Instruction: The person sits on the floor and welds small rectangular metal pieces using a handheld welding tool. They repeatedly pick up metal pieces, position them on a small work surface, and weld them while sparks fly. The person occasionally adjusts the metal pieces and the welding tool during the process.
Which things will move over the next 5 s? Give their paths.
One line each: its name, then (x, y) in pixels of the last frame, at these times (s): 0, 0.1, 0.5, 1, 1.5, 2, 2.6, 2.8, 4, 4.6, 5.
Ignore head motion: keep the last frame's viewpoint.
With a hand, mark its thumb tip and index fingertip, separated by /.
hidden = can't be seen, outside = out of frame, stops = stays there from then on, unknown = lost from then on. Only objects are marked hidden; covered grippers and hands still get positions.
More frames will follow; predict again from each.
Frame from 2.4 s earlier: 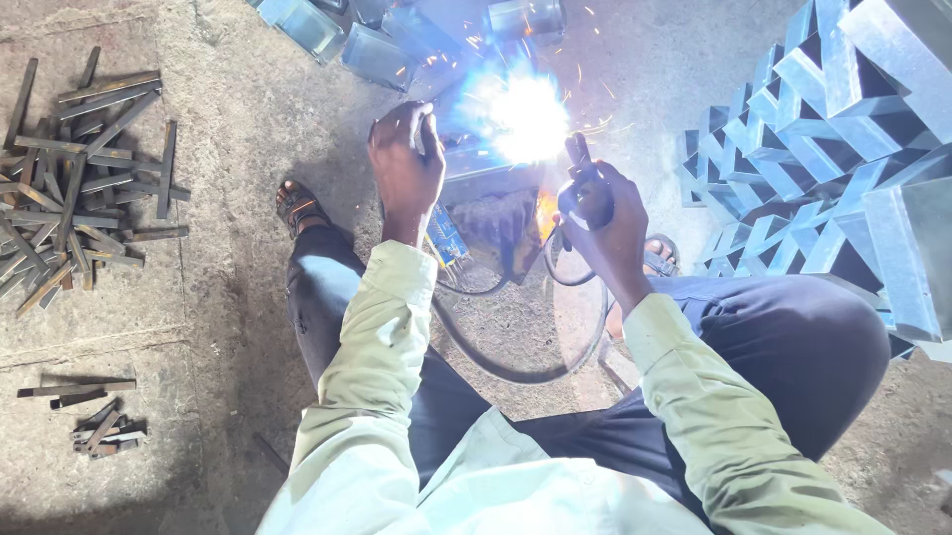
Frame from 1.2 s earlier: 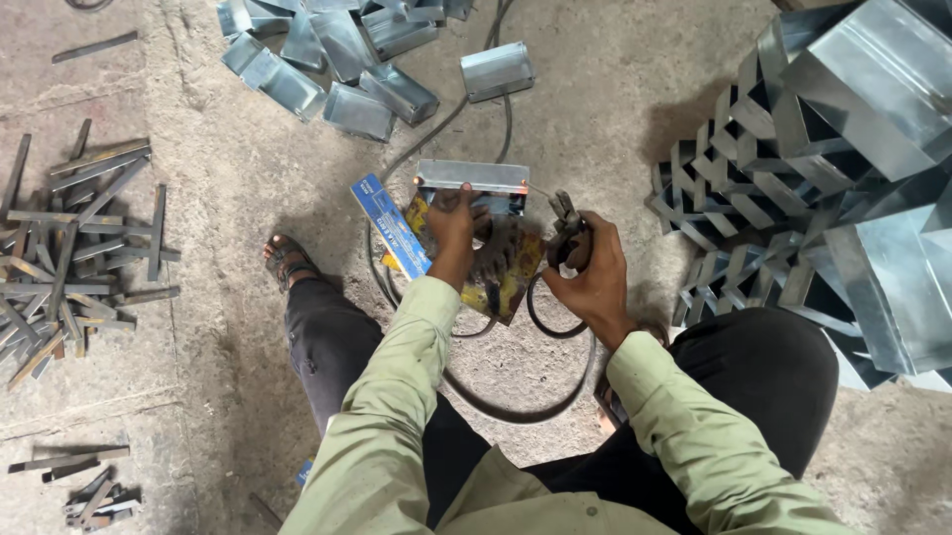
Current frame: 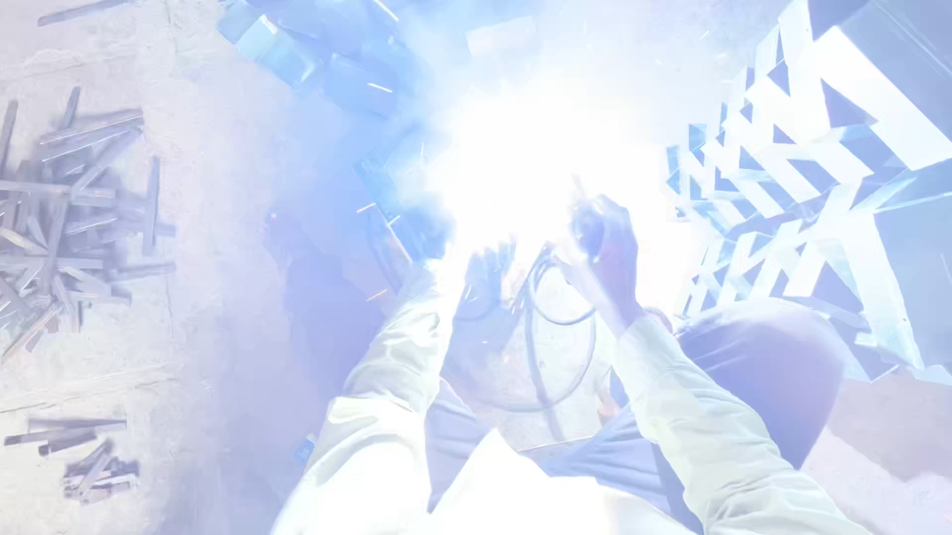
welding electrode holder: (586, 223) (590, 213) (596, 212) (590, 209) (593, 202) (588, 212) (582, 225) (565, 228) (564, 225) (593, 216) (573, 226)
rectangular sheet-metal box: (479, 164) (480, 164) (470, 176) (378, 91) (543, 64) stops
rectangular sheet-metal box: hidden hidden hidden outside outside (729, 170) (486, 216) (482, 208) (465, 196) (471, 212) (457, 185)
left hand: (475, 165)/(470, 164) (476, 166)/(467, 162) (463, 179)/(454, 175) (388, 51)/(371, 48) outside (647, 258)/(700, 163) (466, 237)/(471, 185) (471, 231)/(468, 179) (414, 172)/(397, 154) (470, 215)/(449, 169) (454, 183)/(443, 183)
right hand: (558, 239)/(589, 201) (565, 237)/(599, 193) (566, 241)/(607, 191) (561, 233)/(601, 197) (564, 228)/(622, 185) (582, 227)/(616, 189) (552, 250)/(601, 205) (541, 253)/(580, 207) (541, 250)/(572, 205) (560, 237)/(610, 194) (549, 254)/(590, 205)

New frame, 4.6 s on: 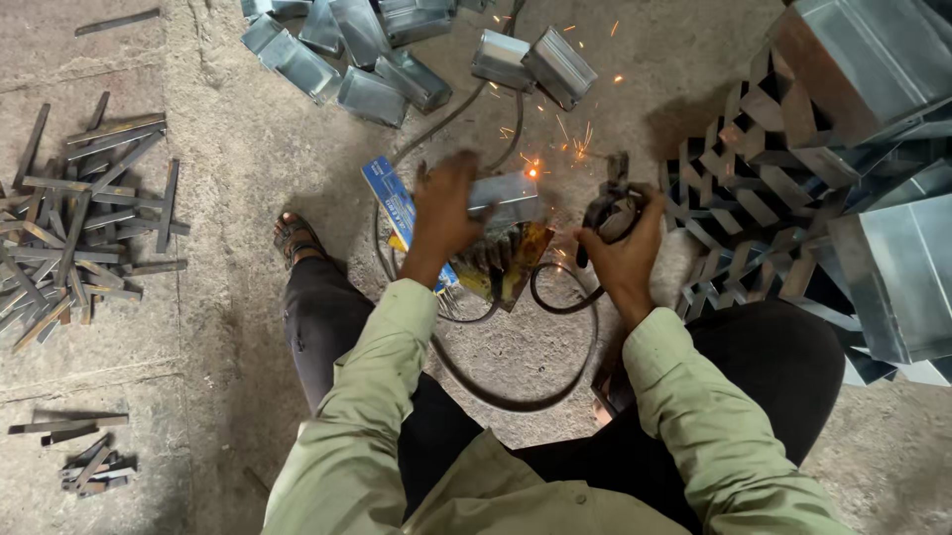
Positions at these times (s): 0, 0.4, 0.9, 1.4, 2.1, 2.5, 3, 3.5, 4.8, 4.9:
welding electrode holder: (613, 208) (593, 218) (576, 226) (575, 231) (579, 228) (599, 218) (602, 220) (594, 225) (617, 218) (610, 221)
rectangular sheet-metal box: (491, 201) (476, 176) (476, 185) (477, 181) (478, 173) (477, 183) (478, 193) (502, 210) stops
left hand: (489, 204)/(471, 157) (473, 174)/(461, 174) (471, 179)/(460, 180) (467, 179)/(467, 186) (472, 181)/(484, 191) (469, 180)/(469, 186) (484, 218)/(494, 211) (488, 194)/(502, 182) (489, 201)/(487, 161) (504, 224)/(500, 181)
right hand: (578, 229)/(631, 187) (566, 245)/(611, 197) (555, 253)/(590, 203) (557, 258)/(589, 208) (555, 253)/(587, 209) (568, 247)/(612, 197) (572, 249)/(618, 198) (566, 254)/(608, 206) (583, 242)/(632, 199) (576, 245)/(627, 203)

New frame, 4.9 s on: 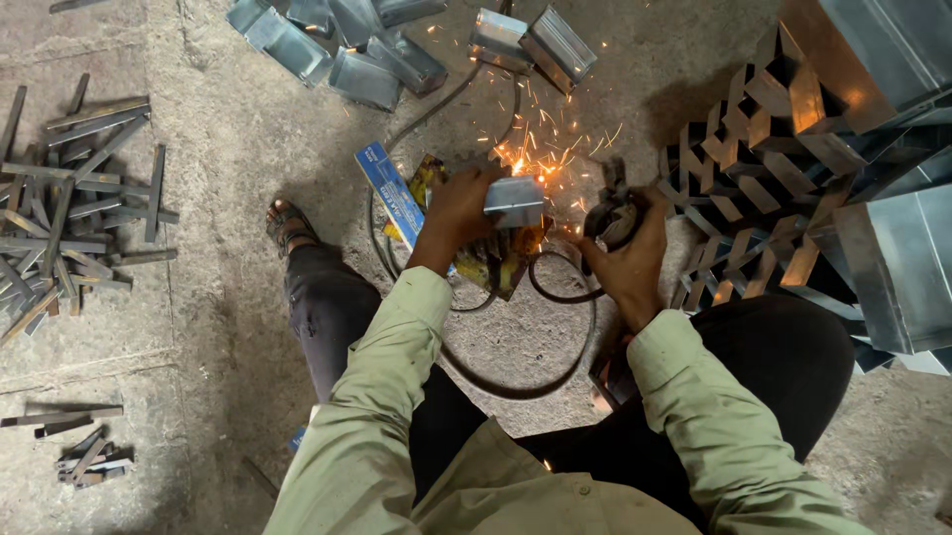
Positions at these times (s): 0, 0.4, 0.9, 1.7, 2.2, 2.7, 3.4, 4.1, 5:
welding electrode holder: (613, 210) (591, 218) (589, 220) (599, 211) (631, 212) (613, 201) (624, 204) (592, 223) (577, 219)
rectangular sheet-metal box: (498, 202) (474, 171) (483, 160) (480, 165) (457, 206) hidden hidden hidden hidden
rectangular sheet-metal box: (870, 53) (870, 53) (870, 53) (870, 53) (870, 53) (870, 53) (594, 104) (493, 210) (483, 208)
left hand: (503, 214)/(499, 169) (471, 174)/(456, 169) (484, 165)/(480, 167) (479, 170)/(472, 172) (451, 181)/(444, 181) (749, 57)/outside (557, 148)/(545, 65) (487, 225)/(487, 171) (437, 141)/(425, 118)
right hand: (578, 235)/(630, 192) (566, 249)/(609, 197) (560, 241)/(596, 197) (569, 242)/(615, 195) (595, 235)/(654, 194) (585, 231)/(654, 189) (595, 224)/(643, 194) (565, 252)/(606, 204) (555, 245)/(587, 194)

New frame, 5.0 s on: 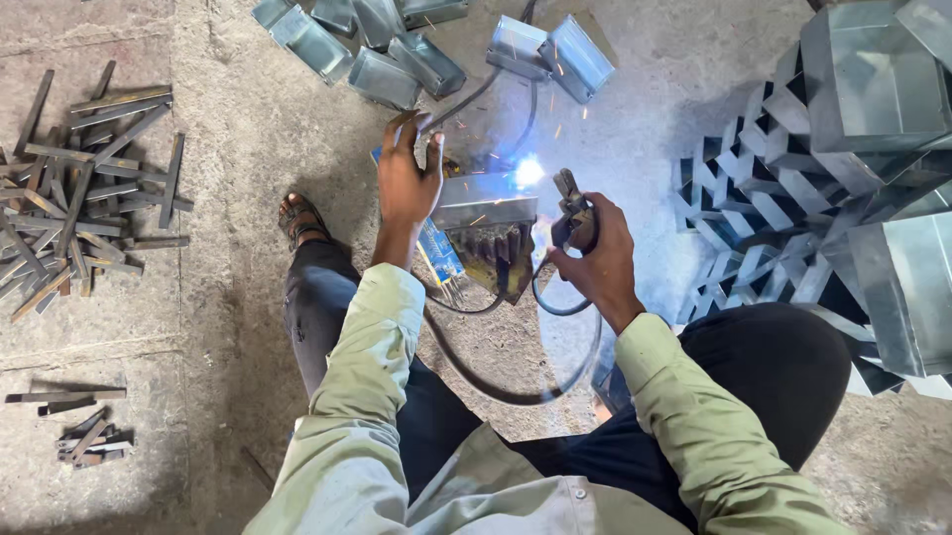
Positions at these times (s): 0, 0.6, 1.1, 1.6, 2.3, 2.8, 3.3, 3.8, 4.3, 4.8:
rectangular sheet-metal box: (483, 199) (483, 199) (483, 199) (486, 153) (482, 178) stops
left hand: (439, 137)/(428, 115) (432, 138)/(424, 120) (418, 137)/(411, 116) (489, 182)/(466, 170) (488, 180)/(484, 183) (488, 181)/(484, 185) (491, 181)/(488, 187) (486, 181)/(487, 191) (478, 179)/(485, 192) (469, 177)/(480, 181)
right hand: (552, 242)/(584, 193) (552, 250)/(580, 202) (555, 244)/(590, 193) (555, 243)/(594, 195) (556, 247)/(592, 196) (558, 246)/(591, 196) (613, 209)/(596, 216) (565, 238)/(598, 193) stops

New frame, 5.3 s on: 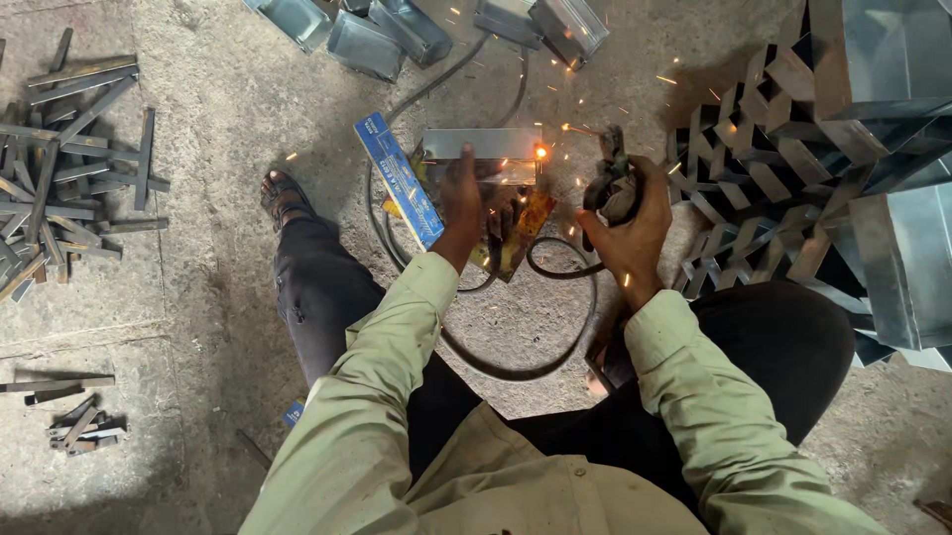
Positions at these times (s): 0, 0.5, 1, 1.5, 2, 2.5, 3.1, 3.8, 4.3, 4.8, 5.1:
welding electrode holder: (613, 178) (604, 187) (594, 191) (592, 197) (595, 197) (653, 189) (584, 206) (584, 206) (583, 207) (574, 213) (584, 201)
rectangular sheet-metal box: (482, 153) (481, 157) (502, 180) (491, 176) (491, 176) (506, 189) (494, 159) (498, 152) (491, 149) stops
left hand: (465, 150)/(478, 153) (489, 198)/(496, 177) (478, 168)/(494, 153) (447, 114)/(446, 99) (423, 97)/(424, 90) (510, 202)/(508, 149) (488, 155)/(477, 153) (485, 149)/(486, 154) (483, 145)/(483, 155) (483, 142)/(484, 151) (480, 141)/(476, 154)
right hand: (582, 210)/(625, 162) (577, 219)/(617, 167) (571, 221)/(609, 170) (571, 226)/(603, 174) (570, 228)/(602, 176) (638, 186)/(676, 164) (564, 234)/(602, 180) (561, 235)/(592, 186) (564, 235)/(599, 184) (566, 236)/(589, 191) (565, 233)/(593, 176)

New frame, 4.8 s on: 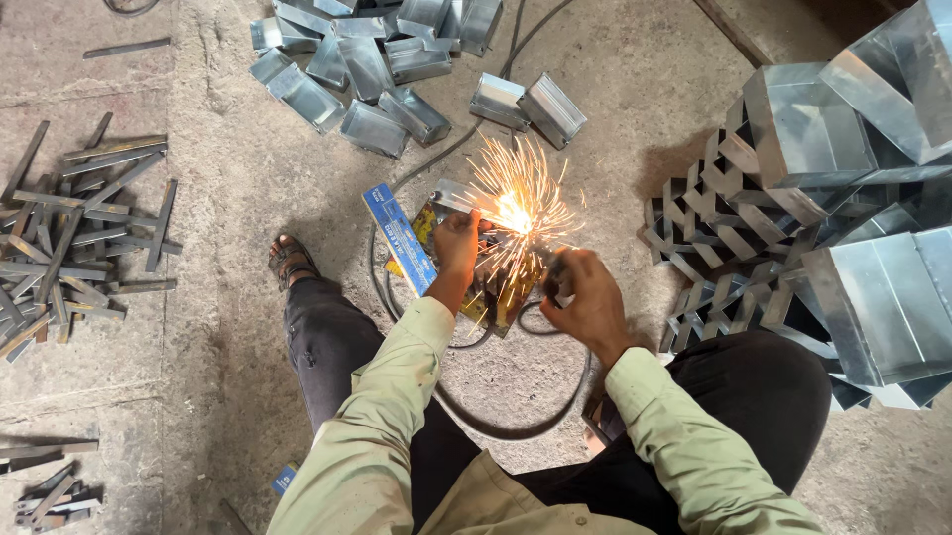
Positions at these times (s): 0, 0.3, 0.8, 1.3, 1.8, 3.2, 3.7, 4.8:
welding electrode holder: (558, 275) (566, 264) (568, 263) (566, 264) (572, 265) (629, 261) (620, 253) (604, 277)
rectangular sheet-metal box: (479, 208) (483, 213) (484, 213) (489, 211) (497, 210) (471, 234) outside hidden
rectangular sheet-metal box: (815, 123) (815, 123) (815, 123) (815, 123) (815, 123) (815, 123) (815, 123) (461, 223)
left hand: (476, 210)/(477, 218) (474, 209)/(470, 220) (455, 200)/(465, 214) (448, 192)/(458, 210) (451, 193)/(458, 205) (466, 201)/(459, 200) (868, 175)/(925, 113) (461, 205)/(453, 195)
right hand: (551, 295)/(570, 256) (550, 293)/(573, 242) (553, 291)/(577, 241) (553, 291)/(575, 243) (553, 284)/(577, 240) (614, 261)/(646, 239) (594, 249)/(626, 231) (622, 245)/(612, 258)

